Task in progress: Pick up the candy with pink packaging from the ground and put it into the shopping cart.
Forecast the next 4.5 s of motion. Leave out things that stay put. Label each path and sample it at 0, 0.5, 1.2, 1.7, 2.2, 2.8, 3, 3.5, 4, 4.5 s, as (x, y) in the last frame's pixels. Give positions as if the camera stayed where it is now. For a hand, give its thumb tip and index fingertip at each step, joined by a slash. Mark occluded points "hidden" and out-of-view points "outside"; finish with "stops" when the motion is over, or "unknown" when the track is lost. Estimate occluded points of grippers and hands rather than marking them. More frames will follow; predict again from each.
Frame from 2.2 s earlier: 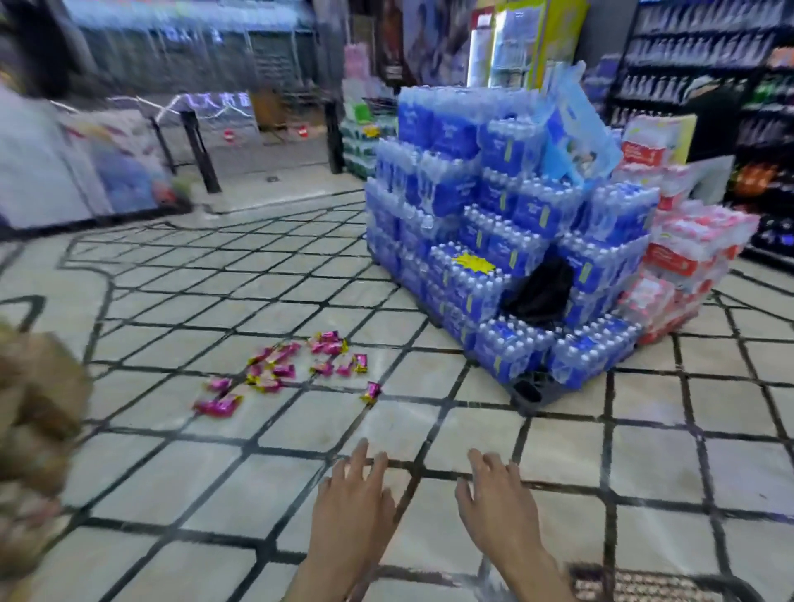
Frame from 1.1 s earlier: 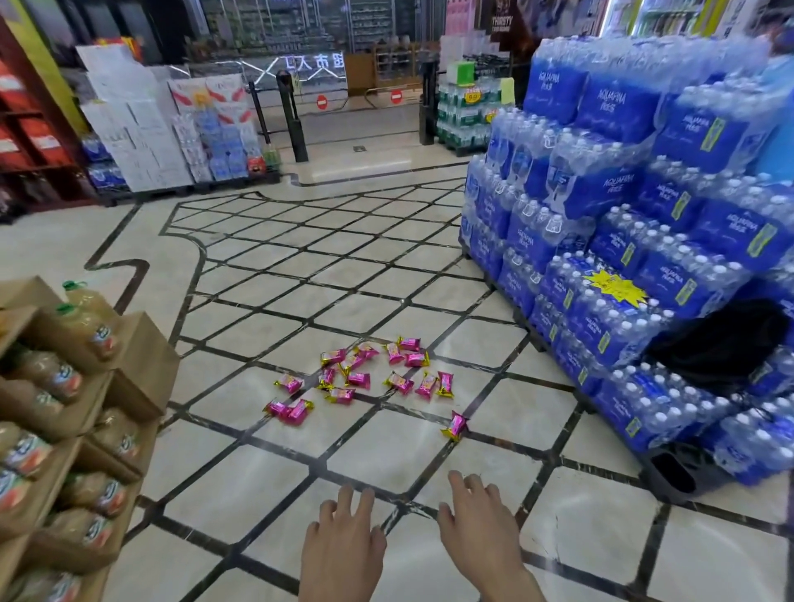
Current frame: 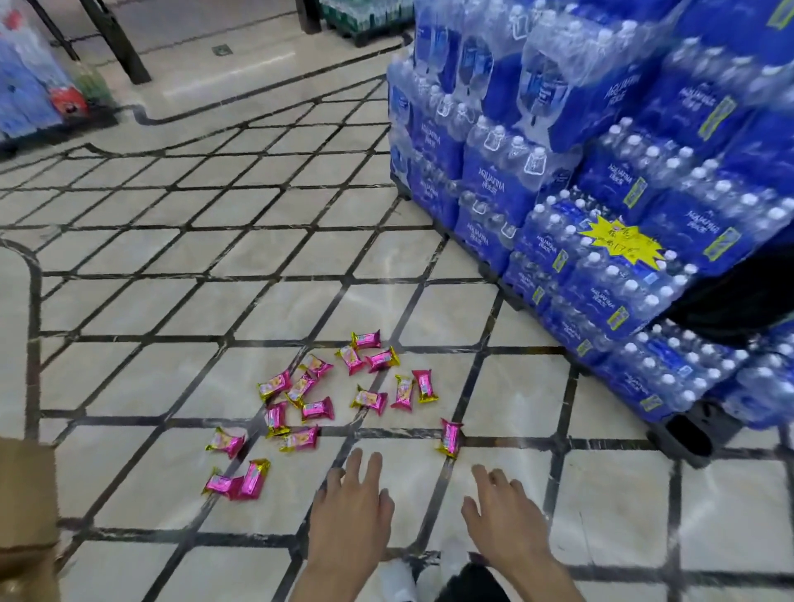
pink and gold candy packet: (449, 437) (449, 437) (449, 437) (448, 435) (449, 430) (451, 373) (458, 349) (491, 267) (579, 231) (657, 291)
pink and gold candy packet: (403, 392) (403, 392) (403, 392) (404, 392) (399, 395) (404, 354) (405, 322) (418, 229) (469, 196) (553, 222)
left hand: (389, 483)/(381, 445) (400, 398)/(397, 383) (411, 394)/(409, 381) (413, 394)/(406, 377) (405, 397)/(402, 380) (414, 351)/(406, 328) (416, 321)/(404, 296) (425, 234)/(420, 200) (480, 198)/(474, 153) (565, 224)/(573, 178)
right hand: (467, 491)/(471, 465) (474, 401)/(476, 392) (454, 427)/(457, 412) (439, 434)/(445, 417) (443, 429)/(449, 412) (442, 375)/(453, 356) (449, 354)/(458, 333) (485, 267)/(498, 240) (570, 228)/(592, 200) (651, 279)/(681, 261)

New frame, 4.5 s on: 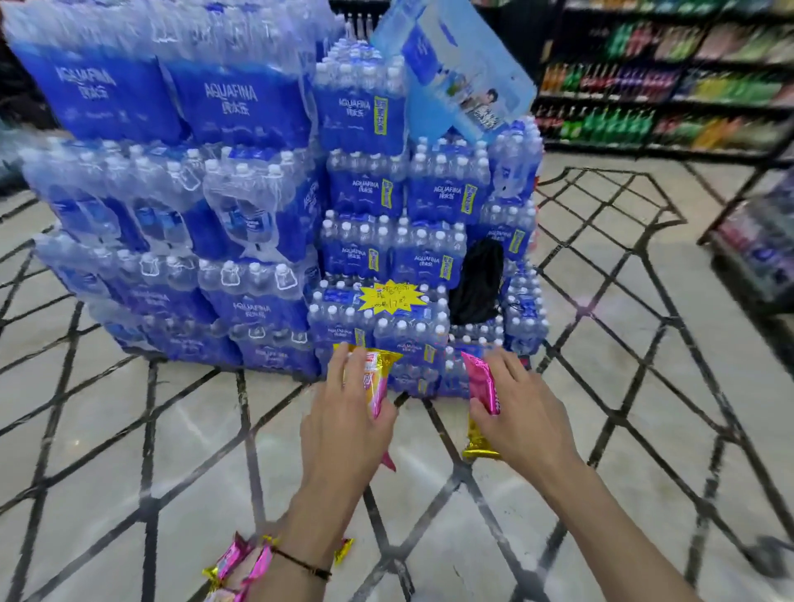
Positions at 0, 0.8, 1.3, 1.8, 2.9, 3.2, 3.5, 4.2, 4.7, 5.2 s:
pink and gold candy packet: (484, 397) outside outside outside outside outside outside outside stops
pink and gold candy packet: (373, 395) outside outside outside outside outside outside outside stops
left hand: (387, 395)/(362, 348) outside outside outside outside outside outside outside outside outside
right hand: (477, 396)/(482, 367) outside outside outside outside outside outside outside outside outside

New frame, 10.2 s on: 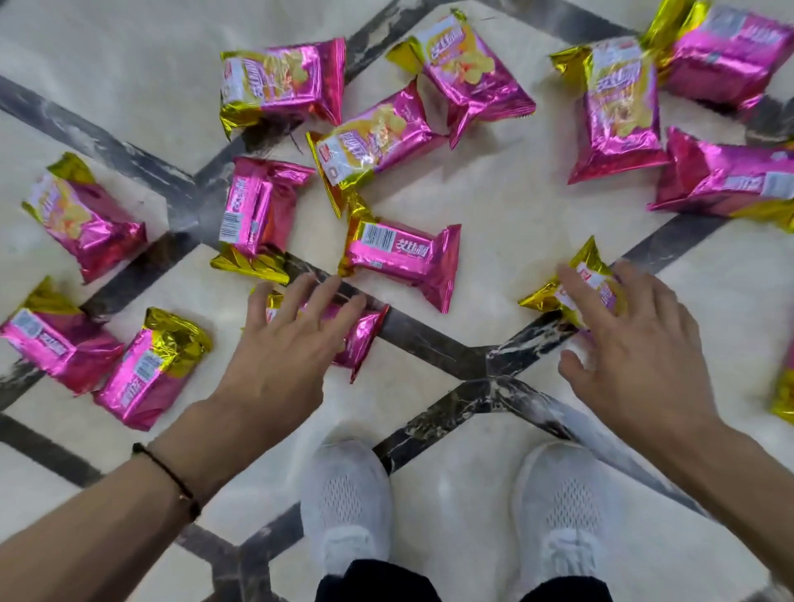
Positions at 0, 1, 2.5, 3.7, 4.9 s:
pink and gold candy packet: (333, 330) outside hidden hidden hidden
pink and gold candy packet: (592, 302) outside hidden hidden hidden

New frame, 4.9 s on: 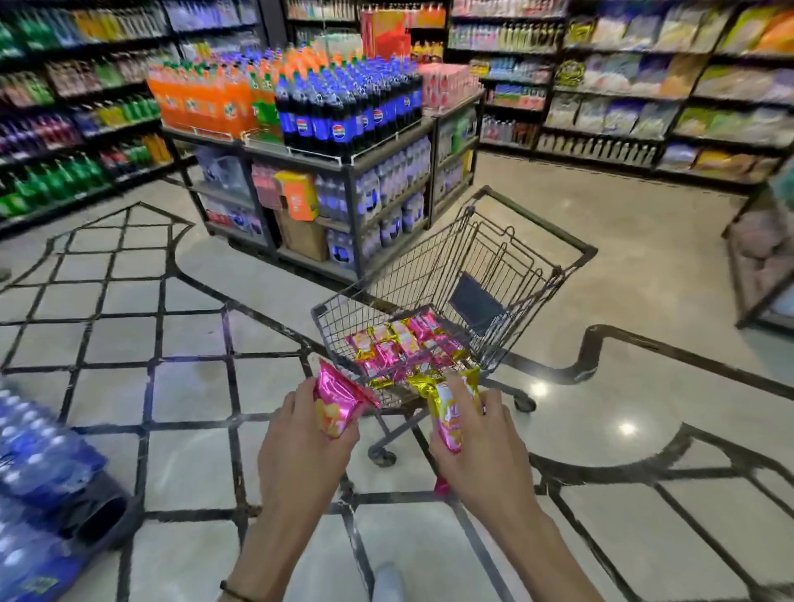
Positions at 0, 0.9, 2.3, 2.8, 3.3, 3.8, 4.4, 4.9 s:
pink and gold candy packet: (336, 400) (371, 268) (362, 336) (362, 337) (362, 337) (362, 337) hidden hidden
pink and gold candy packet: (449, 416) (432, 255) (416, 325) (413, 328) (413, 328) (413, 328) hidden hidden
left hand: (363, 409)/(330, 385) (387, 269)/(370, 268) (372, 328)/(349, 336) (375, 313)/(357, 314) (360, 278)/(347, 276) (344, 259)/(329, 255) (328, 301)/(301, 302) (375, 459)/(338, 492)
right hand: (433, 429)/(451, 367) (425, 258)/(430, 236) (410, 324)/(409, 310) (407, 297)/(405, 288) (395, 259)/(393, 249) (380, 236)/(376, 227) (343, 259)/(328, 256) (329, 373)/(300, 377)

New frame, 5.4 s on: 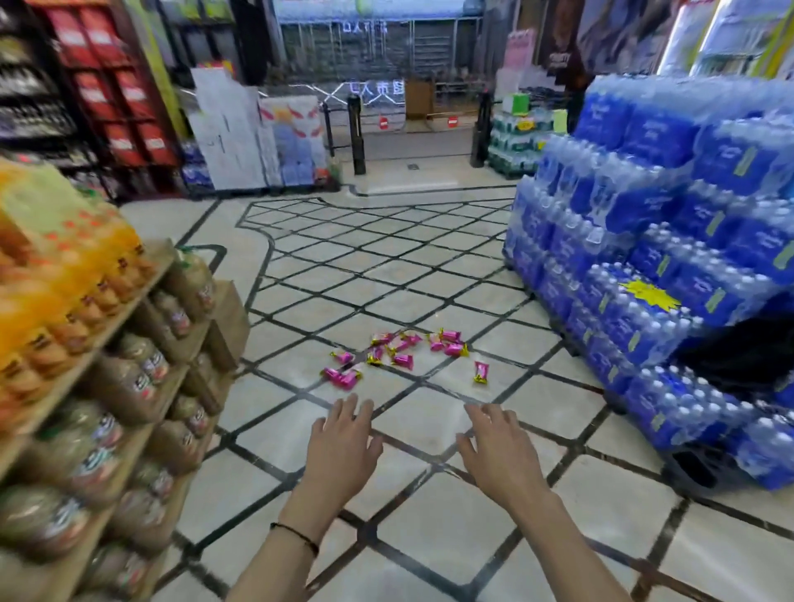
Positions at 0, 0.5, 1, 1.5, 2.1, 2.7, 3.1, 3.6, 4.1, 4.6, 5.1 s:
pink and gold candy packet: (331, 374) (331, 374) (331, 374) (331, 374) (331, 374) (331, 374) (331, 374) (330, 373) (327, 367) (323, 323) (308, 253)
pink and gold candy packet: (375, 356) (375, 356) (375, 356) (375, 356) (375, 356) (375, 356) (375, 356) (373, 355) (370, 351) (356, 314) (356, 239)
left hand: (379, 433)/(370, 399) (348, 380)/(341, 358) (345, 310)/(336, 300) (334, 286)/(328, 283) (324, 268)/(319, 269) (334, 304)/(329, 302) (337, 356)/(330, 353) (336, 370)/(327, 366) (332, 365)/(327, 360) (328, 323)/(324, 316) (313, 253)/(308, 245)
right hand: (461, 431)/(466, 410) (410, 374)/(413, 359) (396, 301)/(397, 294) (372, 279)/(373, 278) (360, 265)/(362, 265) (367, 307)/(365, 304) (371, 348)/(371, 340) (368, 355)/(371, 347) (365, 353)/(364, 344) (352, 316)/(349, 309) (351, 243)/(350, 233)

